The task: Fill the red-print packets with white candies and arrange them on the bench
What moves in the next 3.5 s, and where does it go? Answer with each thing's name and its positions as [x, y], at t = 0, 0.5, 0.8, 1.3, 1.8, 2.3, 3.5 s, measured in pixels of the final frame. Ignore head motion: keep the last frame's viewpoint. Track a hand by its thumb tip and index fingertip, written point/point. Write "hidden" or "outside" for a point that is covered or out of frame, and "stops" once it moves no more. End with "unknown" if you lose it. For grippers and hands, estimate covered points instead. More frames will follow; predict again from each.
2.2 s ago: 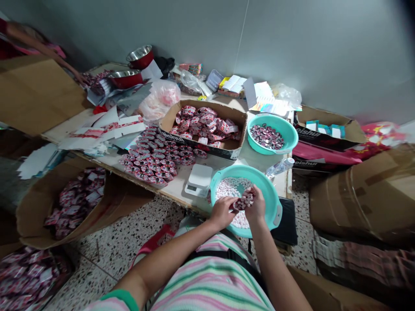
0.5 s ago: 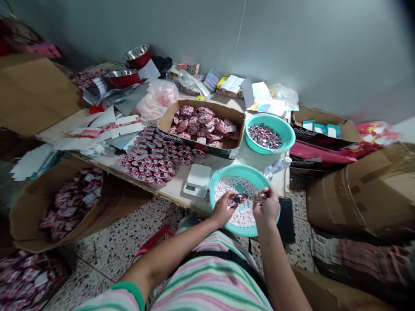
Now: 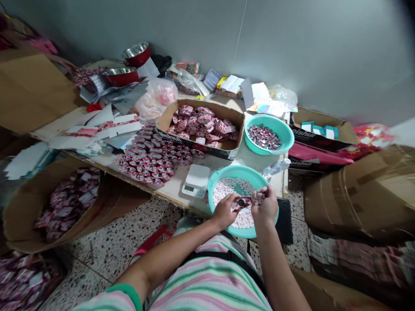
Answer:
red-print candy packet: [241, 204] [241, 204] [241, 204] [241, 204] [239, 200] [195, 180] [197, 171]
handful of white candies: [259, 198] [252, 196] [253, 196] [252, 196] [264, 199] [252, 206] hidden
left hand: [239, 210]/[243, 199] [243, 209]/[246, 198] [243, 209]/[246, 196] [242, 209]/[244, 198] [238, 207]/[239, 195] [198, 185]/[194, 177] [177, 189]/[174, 179]
right hand: [270, 182]/[266, 192] [261, 184]/[257, 191] [261, 184]/[257, 192] [259, 184]/[254, 192] [275, 187]/[269, 193] [253, 197]/[251, 201] [229, 209]/[229, 214]

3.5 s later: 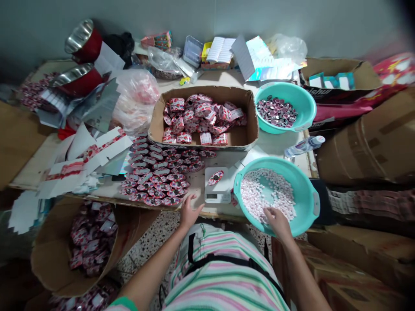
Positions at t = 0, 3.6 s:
red-print candy packet: [206, 138] [204, 152]
left hand: [201, 204]/[195, 194] [199, 145]/[203, 149]
right hand: [265, 210]/[264, 213] [257, 200]/[256, 200]

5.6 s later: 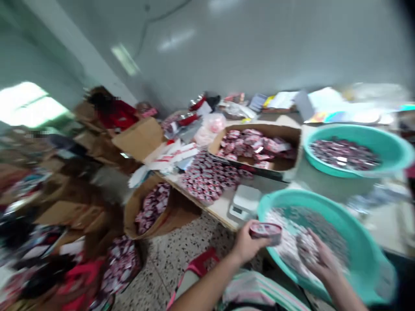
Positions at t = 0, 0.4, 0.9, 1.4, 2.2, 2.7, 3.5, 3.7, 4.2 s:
red-print candy packet: [266, 233] [289, 240] [288, 230] [297, 234] [303, 235] [305, 235] [310, 240] [308, 237] [309, 232]
handful of white candies: hidden [332, 245] [345, 241] [329, 226] [324, 223] [323, 226] [326, 227] [325, 225] [345, 223]
left hand: [277, 242]/[266, 227] [295, 250]/[287, 235] [295, 239]/[282, 222] [293, 242]/[301, 227] [304, 243]/[312, 230] [305, 241]/[313, 229] [313, 246]/[319, 232] [313, 246]/[318, 232] [310, 243]/[315, 227]

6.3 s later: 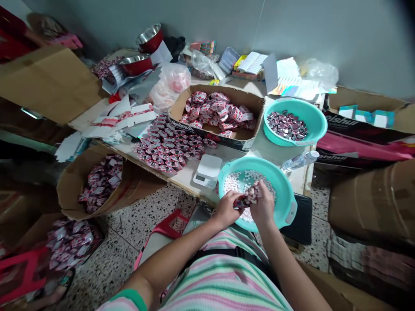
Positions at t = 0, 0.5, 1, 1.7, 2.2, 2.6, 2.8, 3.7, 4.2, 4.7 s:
red-print candy packet: [241, 203] [241, 196] [202, 160] [207, 158] stops
handful of white candies: [253, 194] [261, 185] [271, 198] [252, 199] [241, 199] [238, 200] [235, 191] hidden hidden hidden
left hand: [242, 207]/[248, 195] [241, 204]/[245, 191] [203, 166]/[202, 157] [195, 167]/[192, 157] [184, 166]/[185, 161] [184, 165]/[185, 162] [186, 164]/[188, 162] [186, 163]/[187, 161] stops
right hand: [260, 179]/[255, 185] [270, 175]/[265, 183] [274, 192]/[273, 198] [254, 192]/[253, 198] [241, 190]/[242, 195] [240, 193]/[240, 196] [237, 184]/[235, 184] [207, 158]/[206, 159] stops

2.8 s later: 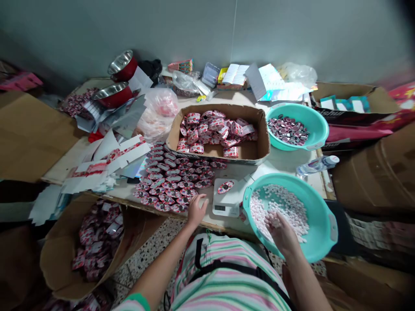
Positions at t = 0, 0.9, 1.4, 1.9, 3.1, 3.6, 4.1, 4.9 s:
left hand: [206, 200]/[206, 197] [205, 200]/[206, 196] [206, 197]/[207, 194] [205, 196]/[205, 193] [215, 198]/[216, 194] [221, 193]/[222, 192] [225, 189]/[227, 186] [226, 187]/[226, 184]
right hand: [274, 213]/[270, 213] [228, 188]/[226, 188] [229, 188]/[226, 186] [229, 188]/[226, 186] [240, 182]/[240, 181] [255, 195]/[253, 194] [262, 200]/[260, 199] [259, 202]/[259, 201]

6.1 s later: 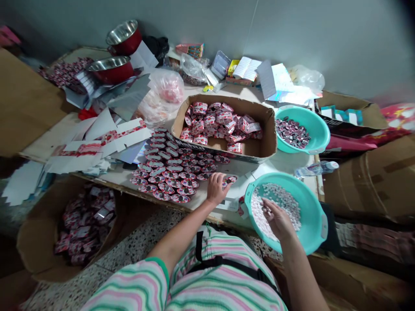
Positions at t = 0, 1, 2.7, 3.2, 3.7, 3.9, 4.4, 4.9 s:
red-print candy packet: [229, 180] [203, 185] hidden hidden [219, 190] stops
red-print candy packet: [235, 148] [235, 148] hidden hidden [266, 217] [274, 219] [283, 223] [284, 225]
handful of white candies: hidden hidden hidden hidden [287, 216] [301, 215] [308, 218] [313, 223]
left hand: [231, 185]/[228, 177] [204, 191]/[205, 182] unknown
right hand: [266, 201]/[264, 200] [281, 209]/[279, 208] unknown

